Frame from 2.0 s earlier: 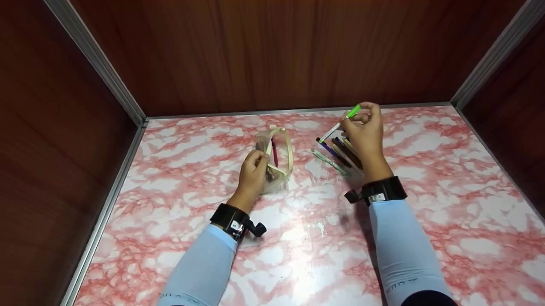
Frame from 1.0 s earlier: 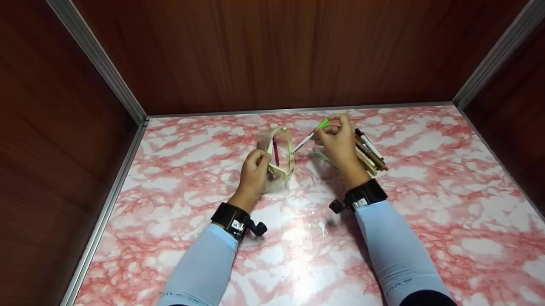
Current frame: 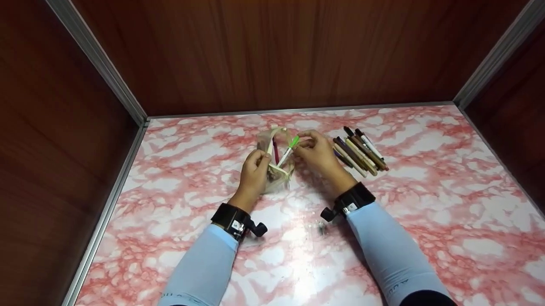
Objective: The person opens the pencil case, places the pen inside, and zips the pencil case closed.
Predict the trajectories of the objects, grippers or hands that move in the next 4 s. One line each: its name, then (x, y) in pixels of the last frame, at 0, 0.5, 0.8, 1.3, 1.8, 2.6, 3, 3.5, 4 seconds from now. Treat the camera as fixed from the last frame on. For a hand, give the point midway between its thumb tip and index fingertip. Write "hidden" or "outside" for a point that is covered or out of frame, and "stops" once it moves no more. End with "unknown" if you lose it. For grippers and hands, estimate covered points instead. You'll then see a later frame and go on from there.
white marker with black cap: (370, 145) (370, 145) (370, 145) (370, 145) (370, 145) (370, 145) (370, 145) (361, 137) (361, 140)
right hand: (300, 140) (295, 147) (300, 146) (314, 135) (333, 127) (362, 129) (363, 131) (366, 136) (366, 139)

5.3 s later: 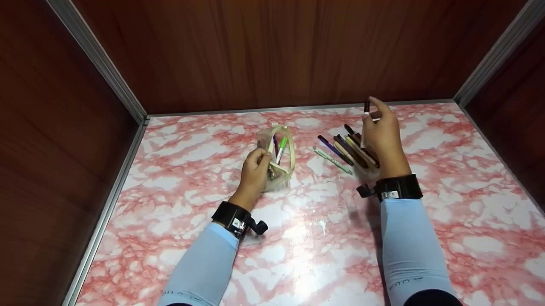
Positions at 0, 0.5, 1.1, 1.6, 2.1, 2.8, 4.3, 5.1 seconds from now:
white marker with black cap: (366, 117) (354, 124) (341, 124) (335, 127) (328, 131) (316, 134) (279, 156) (279, 156)
right hand: (370, 103) (366, 109) (356, 109) (349, 112) (343, 117) (330, 122) (314, 134) (367, 127)

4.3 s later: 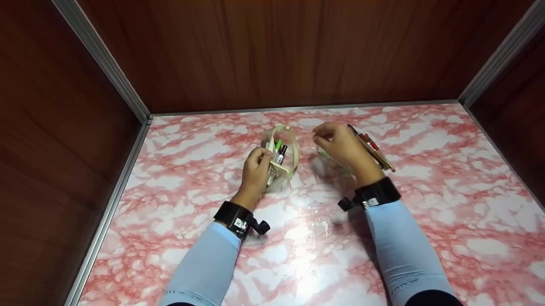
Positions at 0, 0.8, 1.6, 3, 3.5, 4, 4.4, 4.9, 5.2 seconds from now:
clear red pen: (376, 146) (376, 146) (376, 146) (371, 142) (375, 128) (369, 124) (347, 123) (319, 131) (303, 141)
right hand: (318, 134) (370, 128) (378, 137) (377, 138) (379, 116) (383, 104) (360, 107) (335, 118) (319, 128)

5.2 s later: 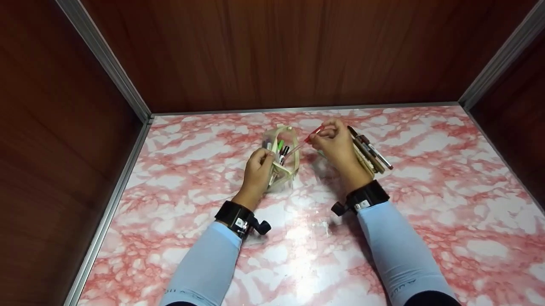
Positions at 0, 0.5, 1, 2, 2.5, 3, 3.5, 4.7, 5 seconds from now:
clear red pen: (305, 142) (293, 156) (287, 157) stops
right hand: (320, 129) (308, 142) (305, 144) (336, 128) (343, 125) (347, 125) (355, 130) (364, 137) (369, 135)

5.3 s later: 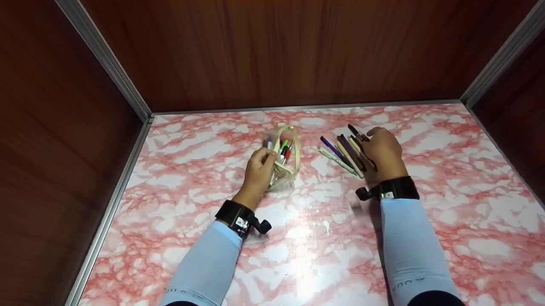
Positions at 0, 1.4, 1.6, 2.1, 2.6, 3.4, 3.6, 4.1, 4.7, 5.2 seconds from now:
white marker with brown cap: (365, 139) (368, 131) (367, 144) (359, 141) (348, 147) (336, 135) (327, 135) (301, 147) (286, 153) (281, 153)
left hand: (280, 153) (280, 154) (280, 154) (280, 154) (280, 154) (280, 153) (280, 154) (280, 153) (278, 153) (266, 149)
right hand: (370, 137) (370, 122) (370, 116) (365, 117) (360, 122) (355, 117) (346, 116) (320, 132) (295, 148) (305, 140)

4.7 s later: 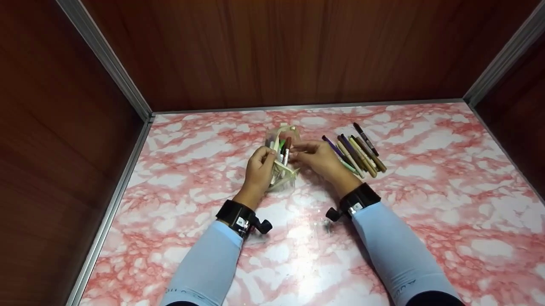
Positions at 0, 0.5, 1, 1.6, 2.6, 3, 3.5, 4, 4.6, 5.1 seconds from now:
black and grey pen: (366, 139) (366, 139) (366, 139) (366, 139) (365, 140) (366, 139) (373, 128) (376, 115) (374, 115) (369, 117)
left hand: (279, 152) (267, 149) (269, 149) (271, 149) stops
right hand: (296, 147) (306, 139) (353, 119) (382, 127) (376, 140) (377, 140) (382, 123) (388, 108) (386, 107) (380, 106)

